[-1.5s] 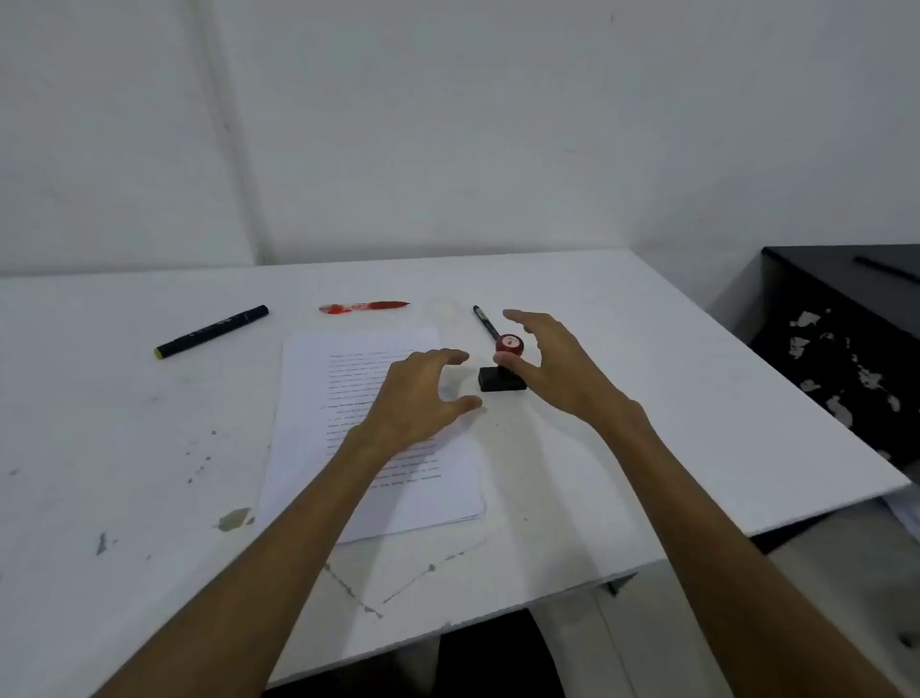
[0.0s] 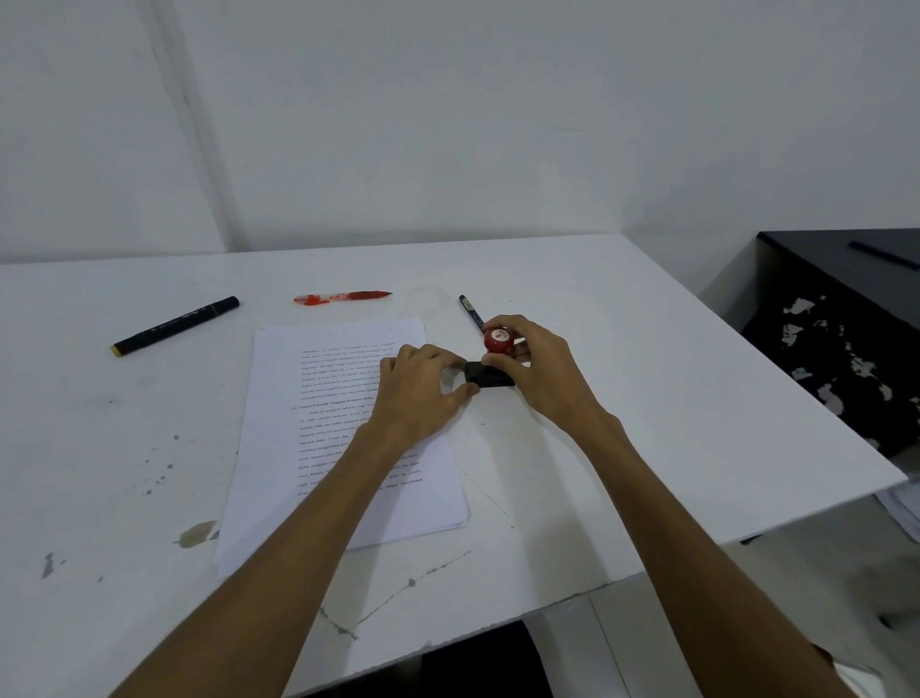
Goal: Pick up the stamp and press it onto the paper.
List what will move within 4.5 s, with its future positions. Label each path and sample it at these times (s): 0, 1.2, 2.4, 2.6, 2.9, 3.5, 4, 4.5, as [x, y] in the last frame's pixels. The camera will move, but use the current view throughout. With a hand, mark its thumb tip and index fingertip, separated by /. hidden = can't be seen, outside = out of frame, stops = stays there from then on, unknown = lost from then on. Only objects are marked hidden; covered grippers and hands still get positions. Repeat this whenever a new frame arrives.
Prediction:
rubber stamp with red knob and black base: [494, 355] [513, 353] [432, 417] [415, 448] [408, 472] [419, 496] [420, 503] [417, 508]
left hand: [475, 379]/[462, 362] [476, 380]/[466, 364] [321, 430]/[306, 378] [311, 434]/[291, 379] [312, 437]/[289, 385] stops
right hand: [488, 356]/[489, 327] [511, 348]/[511, 323] [429, 405]/[424, 367] [412, 438]/[411, 394] [404, 464]/[401, 416] [415, 490]/[409, 440] [415, 500]/[411, 448] [415, 498]/[412, 444]

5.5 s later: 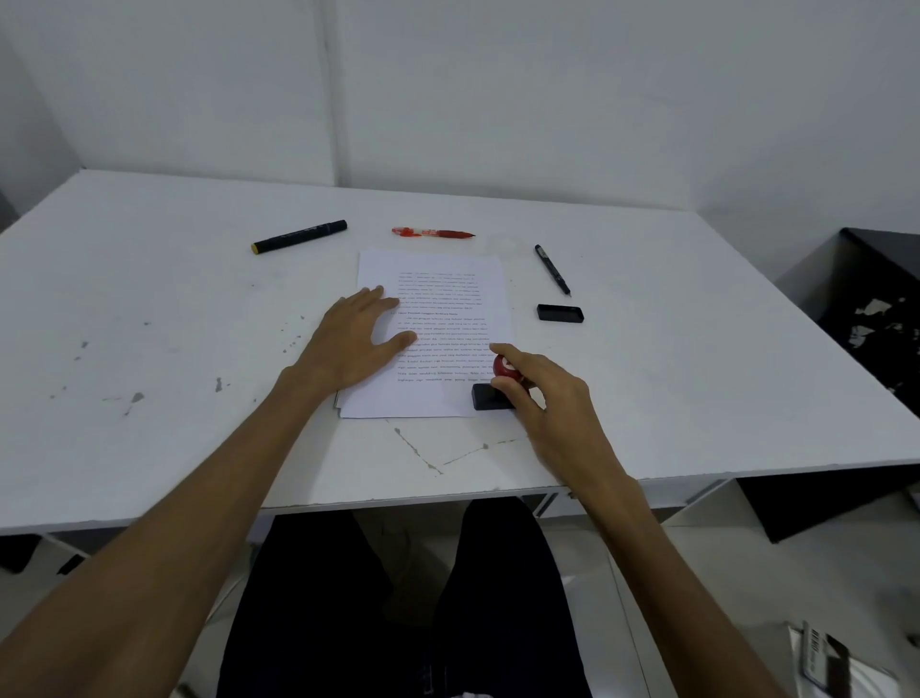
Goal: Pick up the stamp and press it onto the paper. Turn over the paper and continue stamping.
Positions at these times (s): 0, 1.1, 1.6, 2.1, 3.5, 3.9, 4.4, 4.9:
rubber stamp with red knob and black base: [503, 381] [494, 292] [452, 254] [451, 249] [304, 289] [286, 295] [383, 292] [489, 324]
printed white paper sheet: [433, 330] [433, 330] [433, 330] [428, 324] [203, 370] [187, 371] [177, 372] [177, 372]
left hand: [411, 334]/[393, 296] [379, 298]/[380, 278] [398, 278]/[349, 264] [375, 261]/[354, 263] [81, 297]/[73, 313] [76, 309]/[35, 310] [273, 292]/[248, 258] [417, 334]/[410, 284]
right hand: [497, 380]/[497, 342] [490, 293]/[493, 256] [448, 254]/[449, 222] [450, 248]/[449, 216] [300, 289]/[298, 250] [282, 295]/[279, 257] [380, 294]/[377, 256] [485, 323]/[491, 283]

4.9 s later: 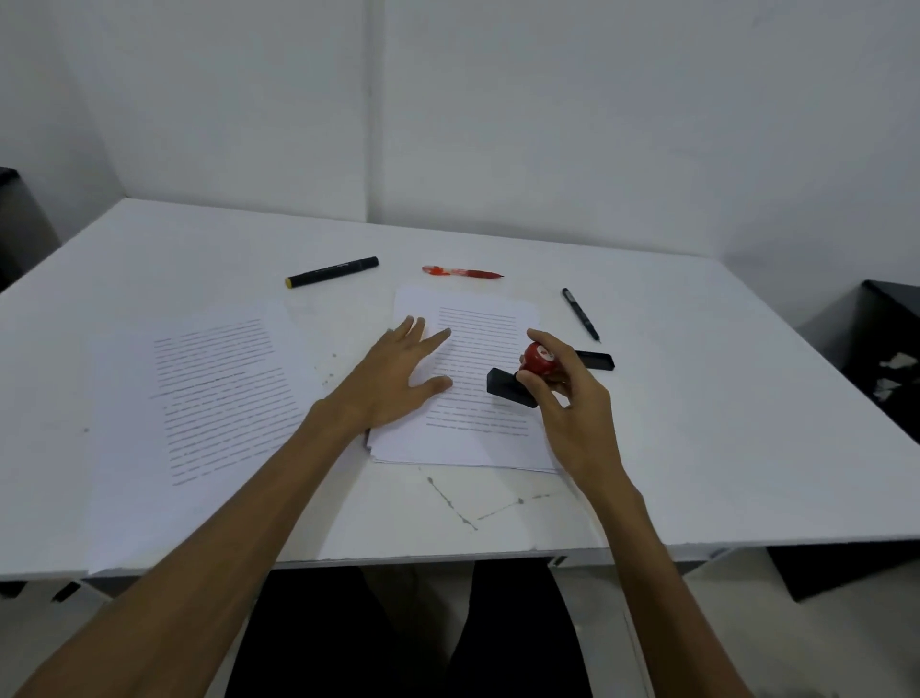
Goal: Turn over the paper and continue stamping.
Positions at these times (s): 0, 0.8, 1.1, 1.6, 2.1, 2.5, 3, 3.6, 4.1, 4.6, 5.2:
rubber stamp with red knob and black base: [528, 374] [559, 396] [557, 409] [550, 422] [549, 424] [550, 423] [548, 424] [548, 425] [562, 398] [557, 347] [489, 293]
left hand: [449, 377]/[443, 326] [455, 378]/[444, 341] [455, 378]/[444, 340] [454, 378]/[443, 341] [455, 379]/[443, 342] [452, 379]/[443, 342] [453, 377]/[443, 342] [452, 378]/[443, 342] [452, 379]/[442, 343] [445, 368]/[439, 343] [417, 307]/[379, 282]
right hand: [523, 373]/[531, 332] [555, 396]/[562, 354] [554, 412]/[556, 369] [546, 427]/[546, 382] [545, 430]/[543, 386] [547, 423]/[546, 384] [546, 424]/[544, 389] [547, 424]/[543, 386] [571, 395]/[564, 356] [563, 341]/[561, 310] [491, 285]/[489, 260]

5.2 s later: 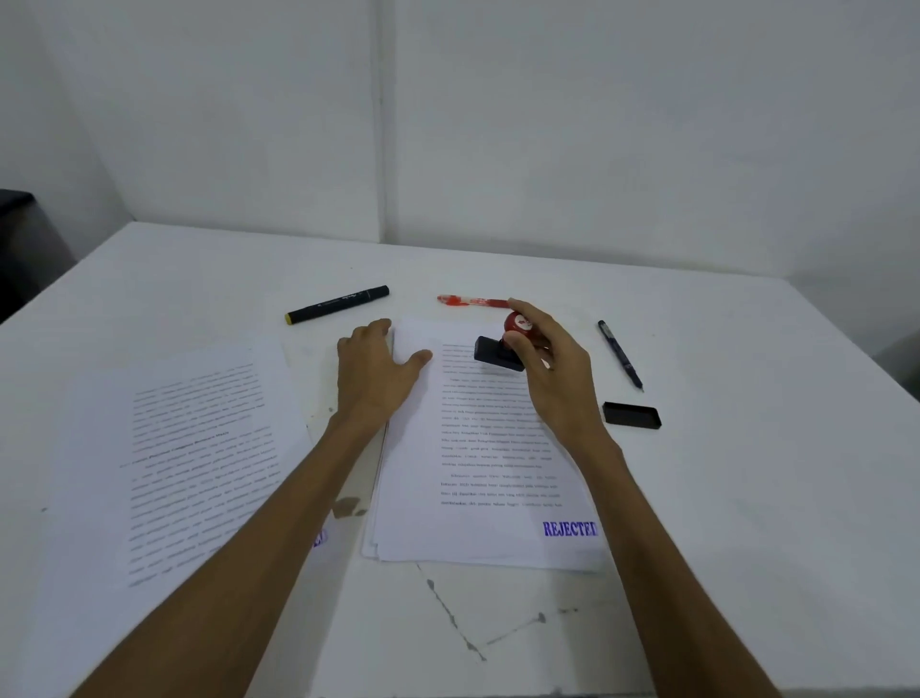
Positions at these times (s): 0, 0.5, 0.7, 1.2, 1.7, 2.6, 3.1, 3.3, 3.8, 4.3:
rubber stamp with red knob and black base: [510, 341] [512, 333] [515, 333] [516, 333] [522, 330] [312, 382] [299, 389] [323, 394] [475, 420] [580, 459]
printed white paper sheet: [484, 433] [480, 427] [479, 422] [466, 413] [466, 409] [204, 494] [187, 506] stops
left hand: [428, 350]/[387, 319] [420, 344]/[394, 338] [418, 337]/[394, 333] [401, 322]/[383, 321] [386, 309]/[368, 314] [70, 402]/[60, 407] [77, 421]/[24, 415] [114, 414]/[65, 391] [394, 428]/[395, 381] [456, 467]/[451, 401]
right hand: [512, 332]/[511, 302] [516, 325]/[513, 296] [520, 325]/[517, 295] [521, 326]/[519, 294] [527, 321]/[525, 289] [311, 372]/[305, 328] [305, 375]/[296, 332] [327, 384]/[318, 341] [483, 407]/[479, 366] [589, 451]/[588, 405]

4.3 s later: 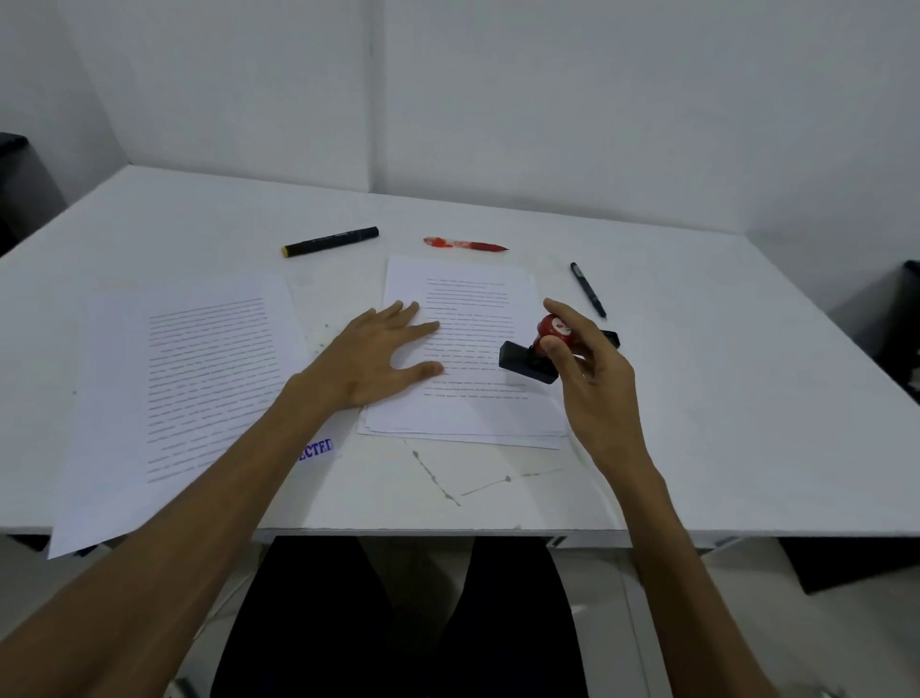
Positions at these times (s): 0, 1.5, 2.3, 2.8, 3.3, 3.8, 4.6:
rubber stamp with red knob and black base: [542, 348] [535, 397] [534, 396] [532, 400] [535, 397] [555, 352] [501, 274]
left hand: [437, 367]/[434, 318] [438, 367]/[430, 322] [438, 366]/[429, 320] [437, 367]/[429, 320] [436, 366]/[430, 321] [436, 365]/[429, 320] [406, 276]/[373, 261]
right hand: [549, 339]/[550, 304] [536, 392]/[529, 358] [528, 391]/[528, 355] [525, 395]/[525, 366] [528, 392]/[528, 358] [559, 344]/[563, 311] [503, 260]/[502, 238]

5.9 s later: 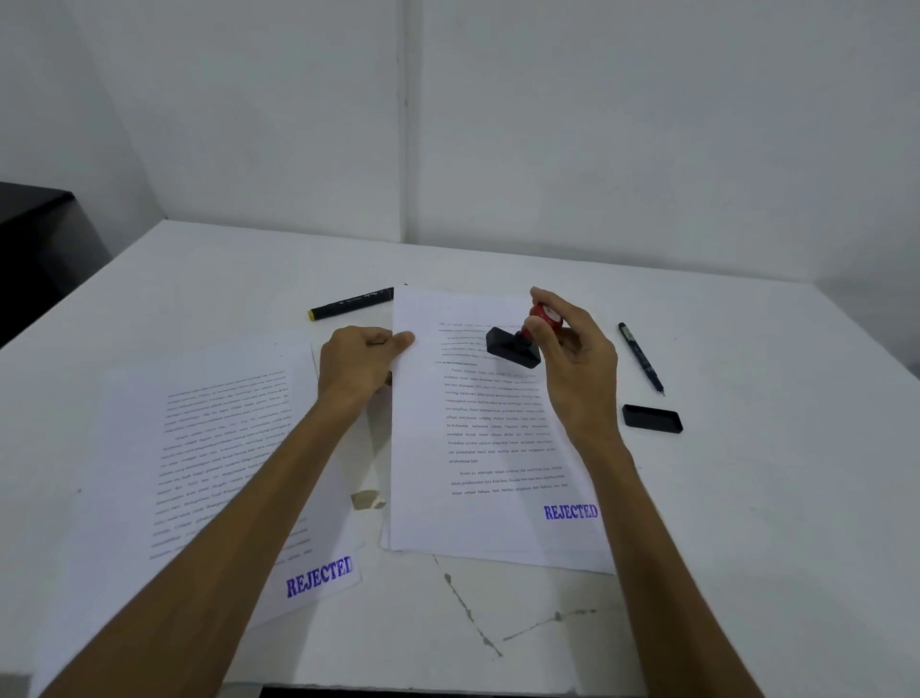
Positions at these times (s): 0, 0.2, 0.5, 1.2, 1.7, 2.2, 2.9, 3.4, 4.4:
rubber stamp with red knob and black base: [528, 334] [519, 332] [474, 339] [338, 389] [370, 395] [523, 433] [593, 510] [592, 520] [592, 524]
printed white paper sheet: [493, 419] [469, 415] [401, 427] [221, 498] stops
left hand: [412, 330]/[404, 340] [386, 330]/[375, 341] [310, 345]/[298, 356] [103, 408]/[80, 412] [160, 407]/[115, 384] [422, 415]/[402, 355] [478, 449]/[445, 371] [478, 449]/[445, 372] [476, 450]/[448, 378]
right hand: [533, 321]/[534, 293] [524, 318]/[525, 288] [478, 321]/[479, 291] [336, 367]/[333, 332] [375, 373]/[369, 339] [525, 415]/[523, 379] [596, 499]/[587, 450] [587, 511]/[581, 466] [584, 520]/[589, 471]

